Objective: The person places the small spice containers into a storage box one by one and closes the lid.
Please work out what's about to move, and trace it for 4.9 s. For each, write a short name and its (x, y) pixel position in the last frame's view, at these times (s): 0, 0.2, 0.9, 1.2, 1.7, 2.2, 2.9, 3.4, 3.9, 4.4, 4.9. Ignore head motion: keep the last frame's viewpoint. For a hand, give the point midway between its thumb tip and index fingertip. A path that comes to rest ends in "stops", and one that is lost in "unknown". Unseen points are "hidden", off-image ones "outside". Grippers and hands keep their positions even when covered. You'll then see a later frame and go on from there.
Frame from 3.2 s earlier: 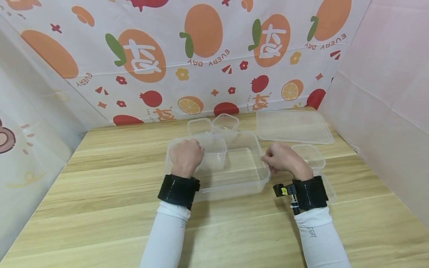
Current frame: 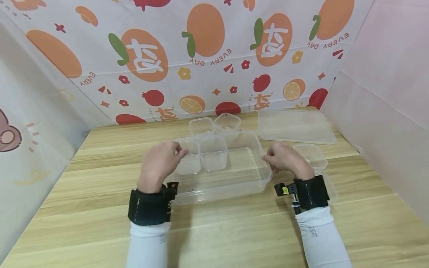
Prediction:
left hand: (172, 154) (165, 156) (157, 158) (157, 158) (157, 159) (159, 152) (178, 128) stops

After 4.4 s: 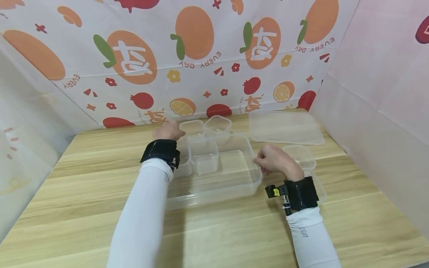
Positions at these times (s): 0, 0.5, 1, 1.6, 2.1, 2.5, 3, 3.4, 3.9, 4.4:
small clear square container: (192, 132) (192, 132) (193, 132) (193, 132) (191, 127) (189, 123) (188, 121) (191, 121) (194, 123) (199, 124)
left hand: (170, 132) (170, 132) (168, 136) (167, 134) (164, 126) (161, 125) (158, 122) (161, 122) (164, 124) (169, 126)

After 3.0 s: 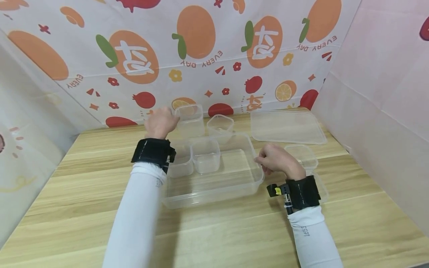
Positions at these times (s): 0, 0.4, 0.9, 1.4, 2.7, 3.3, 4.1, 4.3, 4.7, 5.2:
small clear square container: (190, 120) (192, 120) (195, 121) (200, 123) (208, 129) (216, 130) (228, 133) (230, 134) (231, 138) (232, 140)
left hand: (160, 121) (163, 121) (166, 123) (170, 125) (179, 131) (184, 132) (196, 135) (198, 136) (201, 138) (203, 139)

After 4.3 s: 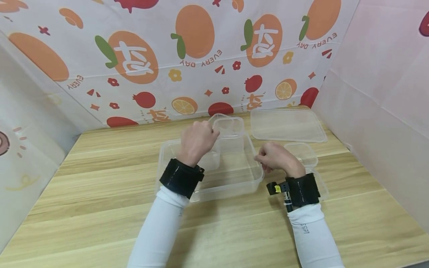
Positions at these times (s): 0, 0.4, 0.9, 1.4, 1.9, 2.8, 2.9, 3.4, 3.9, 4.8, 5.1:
small clear square container: (229, 134) (231, 137) (232, 140) (233, 143) (234, 148) stops
left hand: (198, 136) (201, 138) (202, 139) (205, 141) (209, 145) (209, 150) (209, 150) (210, 151) (222, 161) (218, 158) (217, 152)

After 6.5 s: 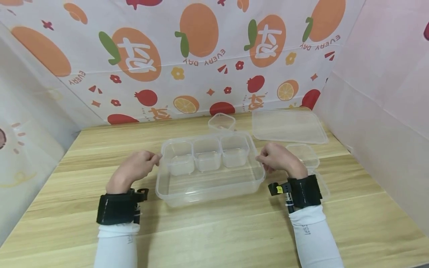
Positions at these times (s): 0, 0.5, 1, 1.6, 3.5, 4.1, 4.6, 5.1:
small clear square container: (314, 186) (314, 186) (314, 186) (314, 186) (306, 189) (304, 187) (295, 183) (293, 176)
right hand: (250, 164) (250, 164) (250, 164) (251, 165) (305, 178) (304, 176) (297, 172) (295, 164)

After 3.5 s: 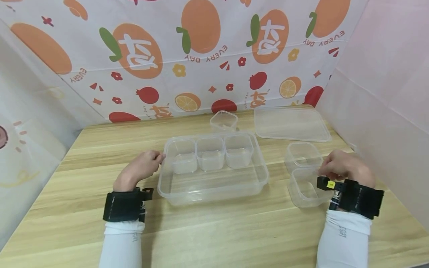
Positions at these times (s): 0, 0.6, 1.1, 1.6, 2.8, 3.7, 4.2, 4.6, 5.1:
small clear square container: (310, 186) (308, 184) (299, 181) (297, 173) (279, 141) (261, 140) (239, 142) (220, 148) (206, 154)
right hand: (309, 176) (308, 173) (301, 170) (299, 161) (290, 135) (271, 133) (248, 133) (229, 136) (214, 141)

